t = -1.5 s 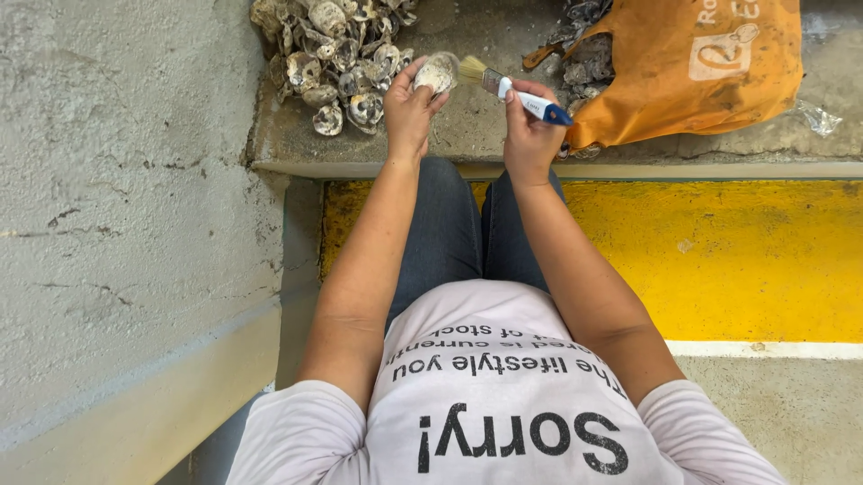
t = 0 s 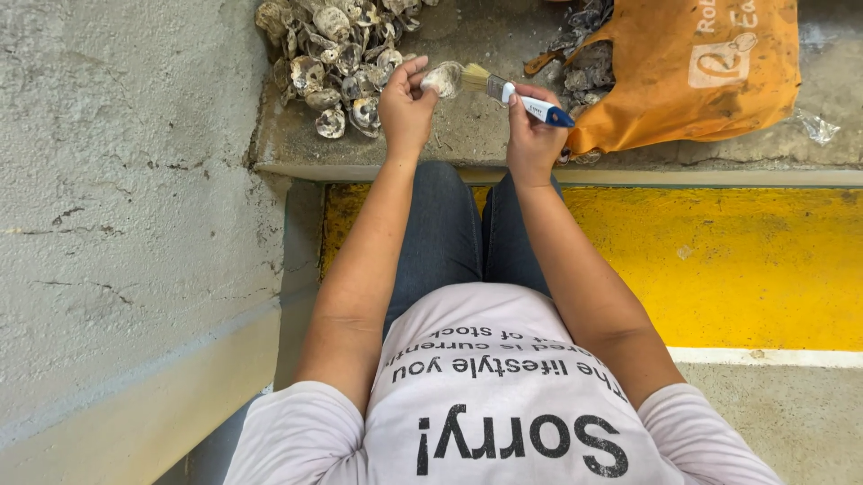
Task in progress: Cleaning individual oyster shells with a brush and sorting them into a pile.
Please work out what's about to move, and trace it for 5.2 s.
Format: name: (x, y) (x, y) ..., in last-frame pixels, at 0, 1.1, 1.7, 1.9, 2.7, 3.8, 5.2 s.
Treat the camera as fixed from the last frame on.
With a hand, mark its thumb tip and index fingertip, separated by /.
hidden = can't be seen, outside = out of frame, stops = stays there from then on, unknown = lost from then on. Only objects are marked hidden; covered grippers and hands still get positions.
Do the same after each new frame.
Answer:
paintbrush with white and blue handle: (516, 96) (489, 103) (497, 101) (502, 93) (512, 84) (510, 91) (504, 87)
left hand: (434, 87)/(424, 60) (417, 81)/(427, 81) (421, 87)/(425, 83) (424, 89)/(426, 85) (425, 87)/(423, 80) (418, 85)/(421, 83) (437, 102)/(435, 86)
right hand: (511, 95)/(516, 87) (480, 110)/(483, 100) (491, 104)/(494, 97) (490, 102)/(493, 93) (503, 83)/(507, 74) (503, 92)/(508, 82) (493, 91)/(497, 84)

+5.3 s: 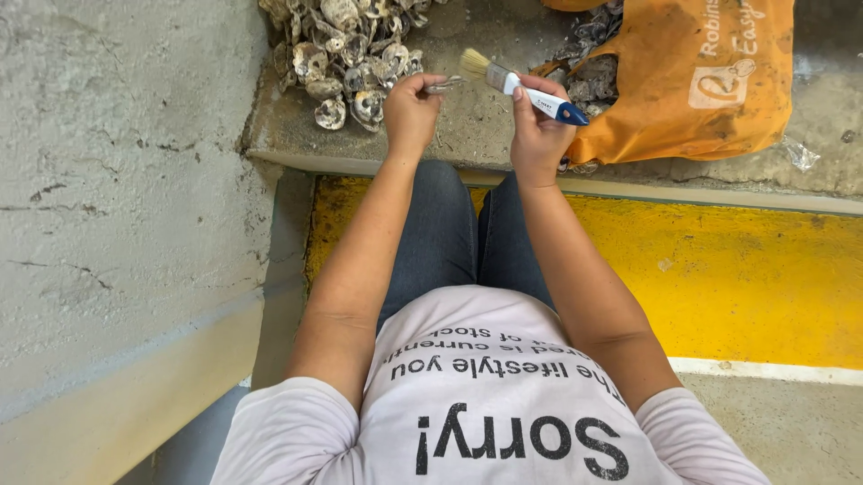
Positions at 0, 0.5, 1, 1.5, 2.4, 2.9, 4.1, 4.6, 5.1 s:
paintbrush with white and blue handle: (522, 88) (511, 100) (506, 99) (525, 92) (526, 96) (502, 107) (524, 92) (517, 96) (510, 96)
left hand: (442, 95)/(445, 81) (438, 91)/(441, 80) (440, 98)/(414, 48) (441, 101)/(423, 56) (440, 92)/(441, 76) (451, 112)/(450, 70) (443, 89)/(451, 78) (426, 77)/(441, 86) (421, 78)/(427, 78)
right hand: (516, 91)/(521, 81) (509, 101)/(513, 94) (495, 104)/(498, 97) (518, 91)/(523, 83) (521, 93)/(524, 86) (496, 105)/(500, 97) (519, 93)/(522, 87) (506, 100)/(509, 90) (505, 100)/(509, 93)

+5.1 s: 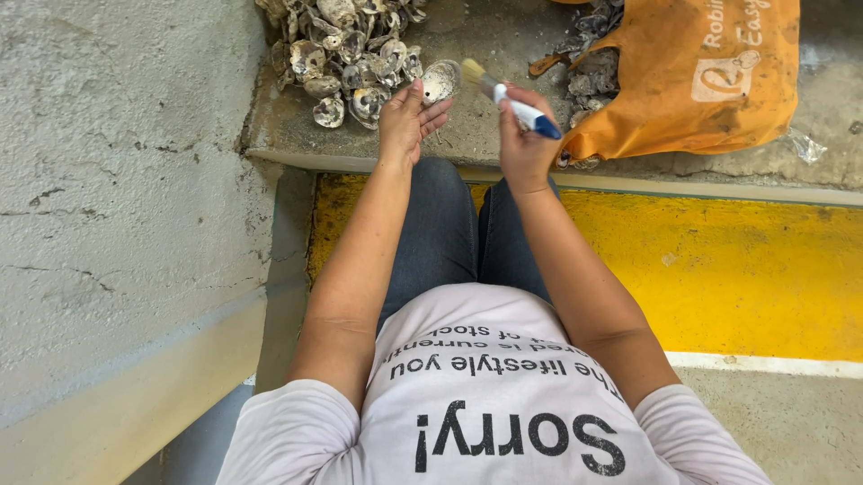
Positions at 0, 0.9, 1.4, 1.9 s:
paintbrush with white and blue handle: (508, 98) (514, 130) (499, 144) (500, 137)
whitish oyster shell: (438, 82) outside hidden hidden
left hand: (420, 80)/(426, 79) (315, 2)/outside (495, 40)/(500, 44) (521, 52)/(519, 52)
right hand: (504, 103)/(508, 96) (509, 131)/(513, 124) (496, 144)/(499, 139) (494, 136)/(497, 130)

